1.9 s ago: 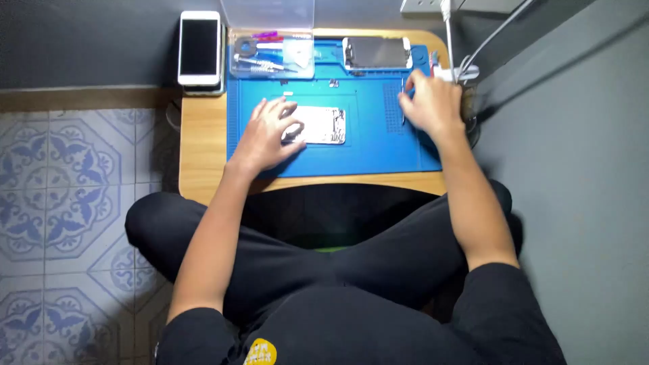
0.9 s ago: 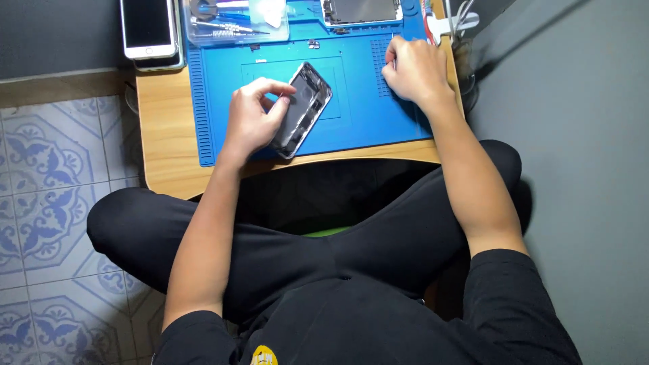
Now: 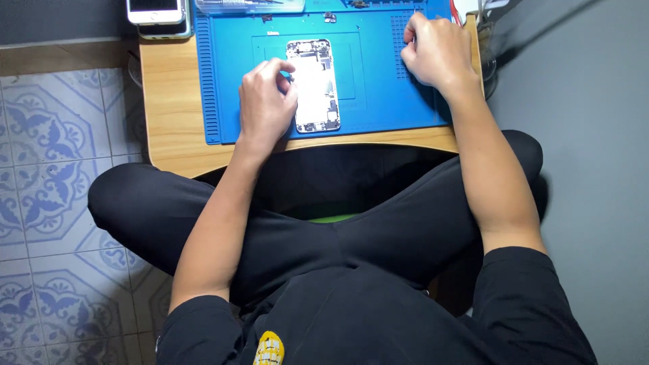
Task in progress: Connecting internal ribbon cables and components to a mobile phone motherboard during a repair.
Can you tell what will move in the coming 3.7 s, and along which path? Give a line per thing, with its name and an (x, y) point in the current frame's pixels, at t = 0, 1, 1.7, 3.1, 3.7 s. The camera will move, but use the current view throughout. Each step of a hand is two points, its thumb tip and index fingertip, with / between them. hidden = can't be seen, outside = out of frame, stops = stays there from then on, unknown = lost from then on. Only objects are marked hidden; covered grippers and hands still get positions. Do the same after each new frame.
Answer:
left hand: (284, 86)/(293, 72) (306, 75)/(296, 51) (309, 77)/(296, 46) (304, 52)/(299, 50) (303, 53)/(300, 52)
right hand: (413, 44)/(412, 40) (410, 40)/(402, 40) (388, 29)/(391, 31) (387, 36)/(389, 38) (386, 37)/(390, 39)

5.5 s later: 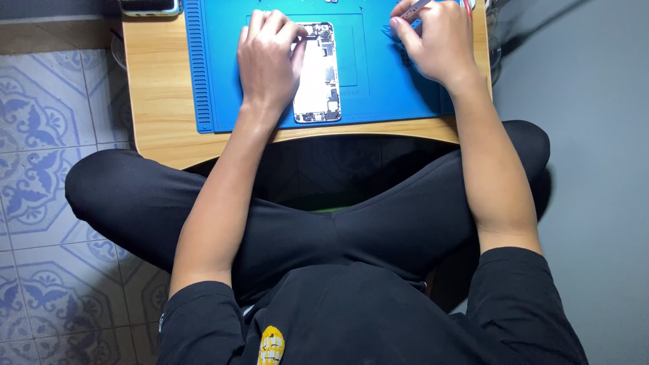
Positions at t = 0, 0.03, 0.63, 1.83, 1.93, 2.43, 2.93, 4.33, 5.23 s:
metal tweezers: (409, 13) (408, 14) (408, 14) (406, 16) (406, 16) (405, 16) (404, 13) outside outside
left hand: (303, 39)/(301, 34) (305, 38)/(301, 35) (303, 35)/(299, 31) (294, 28)/(295, 28) (295, 28)/(296, 28) (294, 29)/(296, 27) (299, 34)/(297, 29) (301, 76)/(284, 59) (302, 75)/(283, 57)
right hand: (392, 19)/(394, 21) (392, 18)/(395, 21) (391, 20)/(393, 22) (393, 20)/(396, 18) (393, 20)/(396, 19) (394, 20)/(397, 18) (392, 20)/(395, 20) outside outside

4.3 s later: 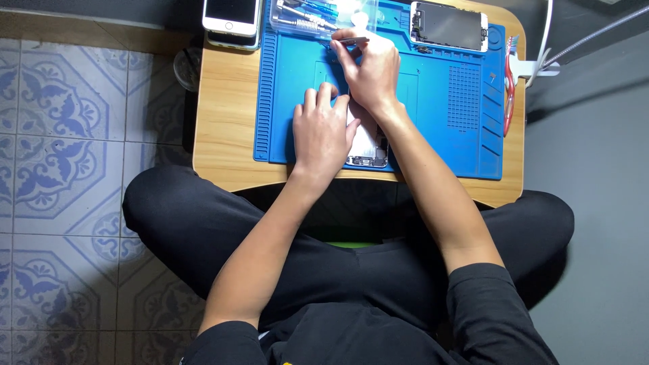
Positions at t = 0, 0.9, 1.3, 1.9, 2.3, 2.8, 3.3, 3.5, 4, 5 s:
opened phone chassis with exposed motherboard: (366, 126) (366, 126) (366, 126) (363, 117) (357, 112) (350, 114) stops
metal tweezers: (348, 41) (349, 43) (362, 49) (460, 90) (435, 99) (424, 108) (423, 109) (424, 108) (440, 95) (417, 110)
left hand: (357, 120)/(344, 103) (357, 119)/(344, 101) (354, 117)/(345, 100) (336, 104)/(352, 88) (347, 100)/(367, 90) (394, 124)/(382, 102) (396, 132)/(385, 103) stops
right hand: (333, 41)/(334, 38) (334, 43)/(335, 42) (346, 49)/(344, 48) (436, 89)/(438, 88) (415, 98)/(417, 97) (409, 105)/(410, 104) (406, 106)/(406, 106) (408, 105)/(409, 103) (422, 93)/(421, 86) (409, 104)/(407, 101)

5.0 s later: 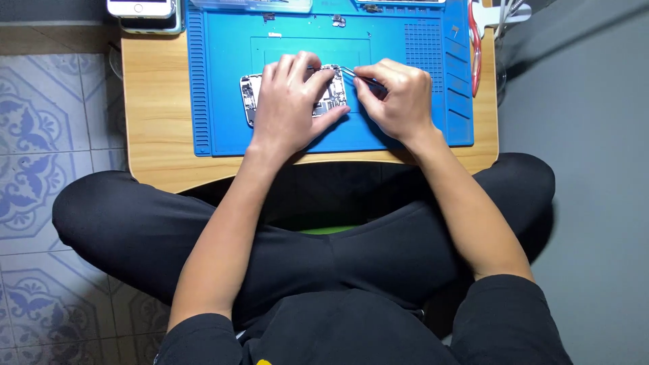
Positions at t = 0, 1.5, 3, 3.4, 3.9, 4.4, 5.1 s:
left hand: (348, 106)/(331, 72) (349, 109)/(330, 72) (330, 83)/(326, 64) (331, 90)/(325, 75) (331, 89)/(325, 76) (336, 88)/(326, 73) (325, 75)/(324, 79)

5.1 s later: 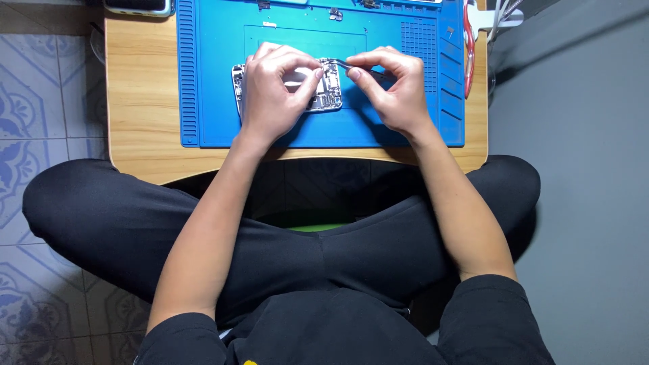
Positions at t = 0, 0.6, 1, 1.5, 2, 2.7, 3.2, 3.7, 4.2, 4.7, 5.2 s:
metal tweezers: (363, 70) (364, 86) (365, 86) (366, 82) (365, 65) (361, 61) (360, 60) (362, 62) stops
left hand: (321, 68)/(320, 72) (319, 74)/(322, 72) (318, 78)/(322, 74) (321, 78)/(324, 73) (345, 109)/(325, 70) (340, 115)/(326, 66) stops
right hand: (349, 70)/(347, 64) (344, 78)/(342, 78) (345, 76)/(342, 79) (349, 74)/(345, 75) (358, 61)/(354, 62) stops

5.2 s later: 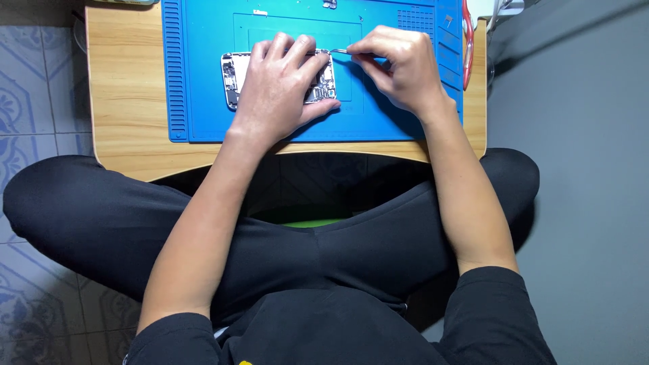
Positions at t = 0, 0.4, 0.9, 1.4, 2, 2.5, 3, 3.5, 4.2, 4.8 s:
metal tweezers: (360, 54) (359, 58) (359, 57) (363, 52) (411, 43) (433, 27) (377, 52) (389, 33) outside outside
left hand: (339, 105)/(324, 56) (339, 104)/(323, 58) (340, 103)/(324, 57) (340, 104)/(325, 55) (340, 107)/(324, 55) (335, 109)/(317, 54) (326, 108)/(304, 89) (326, 110)/(309, 82) (324, 108)/(302, 73) (325, 105)/(303, 76)
right hand: (354, 53)/(349, 51) (354, 57)/(348, 54) (354, 55)/(348, 53) (356, 48)/(353, 47) (429, 19)/(414, 6) (399, 23)/(392, 30) (361, 57)/(366, 55) (371, 27)/(372, 29) outside outside

